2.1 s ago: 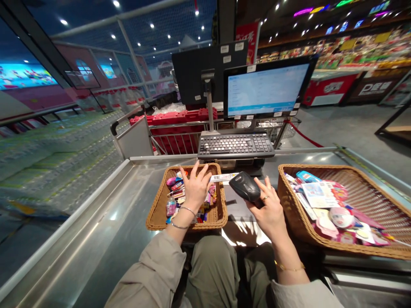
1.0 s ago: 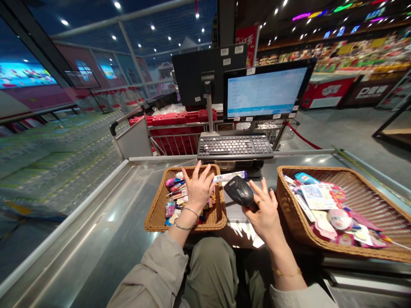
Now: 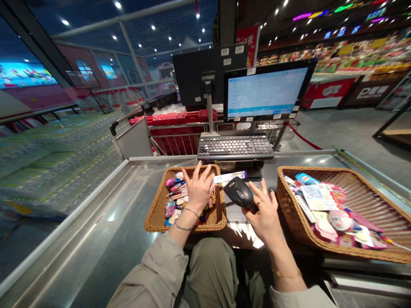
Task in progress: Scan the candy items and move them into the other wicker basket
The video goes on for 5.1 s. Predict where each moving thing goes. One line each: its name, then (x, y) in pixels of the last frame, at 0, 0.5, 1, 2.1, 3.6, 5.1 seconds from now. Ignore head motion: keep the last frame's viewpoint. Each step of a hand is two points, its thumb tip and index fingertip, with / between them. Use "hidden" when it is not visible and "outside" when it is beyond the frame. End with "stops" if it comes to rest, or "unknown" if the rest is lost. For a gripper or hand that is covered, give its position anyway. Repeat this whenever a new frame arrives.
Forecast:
black handheld barcode scanner: (240, 192) (241, 191) (254, 190) (327, 191) hidden (232, 199)
long white and purple candy pack: (229, 177) (230, 176) (239, 175) (283, 173) (297, 189) (297, 189)
left hand: (215, 182)/(216, 176) (216, 182)/(217, 175) (224, 181)/(225, 174) (272, 176)/(272, 167) unknown
right hand: (245, 205)/(243, 196) (245, 204)/(244, 195) (258, 203)/(259, 192) (315, 202)/(340, 192) unknown

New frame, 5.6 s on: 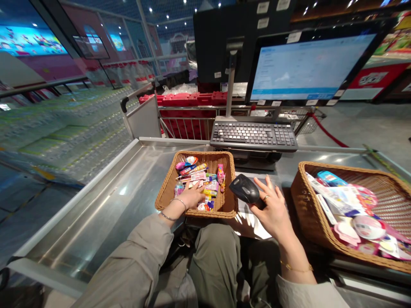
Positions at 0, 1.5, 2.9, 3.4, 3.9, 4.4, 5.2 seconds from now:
black handheld barcode scanner: (245, 189) (254, 187) (261, 185) stops
white and orange candy egg: (203, 206) (218, 177) (228, 175) (227, 173) (225, 172) (225, 172) (222, 172)
left hand: (196, 209)/(204, 202) (218, 184)/(220, 167) (223, 178)/(230, 163) (221, 178)/(232, 169) (221, 178)/(232, 171) (222, 178)/(227, 167) (220, 178)/(223, 166)
right hand: (252, 202)/(248, 192) (258, 200)/(257, 188) (264, 199)/(264, 187) stops

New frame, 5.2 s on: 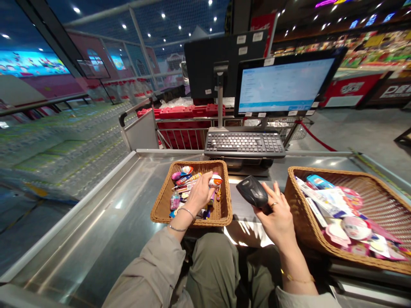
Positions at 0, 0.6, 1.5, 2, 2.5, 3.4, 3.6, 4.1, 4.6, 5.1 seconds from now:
white and orange candy egg: (215, 181) (214, 184) (226, 179) (228, 179) stops
left hand: (213, 187)/(215, 175) (207, 193)/(216, 180) (220, 183)/(232, 173) (223, 183)/(233, 166) (224, 183)/(234, 170) (227, 181)/(231, 173) stops

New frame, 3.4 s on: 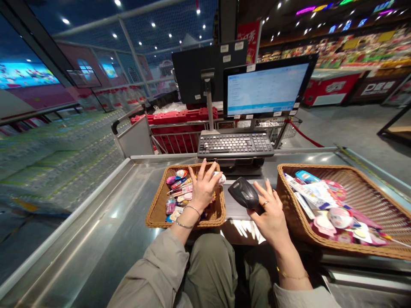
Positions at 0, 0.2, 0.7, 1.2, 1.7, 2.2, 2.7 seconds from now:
black handheld barcode scanner: (244, 192) (243, 194) (242, 195) (242, 195) (242, 196) (250, 193) (275, 192)
white and orange candy egg: (220, 178) (220, 178) (220, 178) (221, 178) (220, 178) (225, 176) (251, 171)
left hand: (219, 182)/(222, 174) (220, 184)/(222, 174) (220, 184)/(223, 174) (219, 183)/(222, 173) (219, 182)/(222, 173) (223, 181)/(226, 171) (247, 176)/(253, 164)
right hand: (251, 206)/(248, 196) (250, 206)/(247, 196) (249, 207)/(246, 197) (250, 207)/(246, 196) (251, 208)/(246, 197) (257, 206)/(254, 196) (279, 207)/(278, 193)

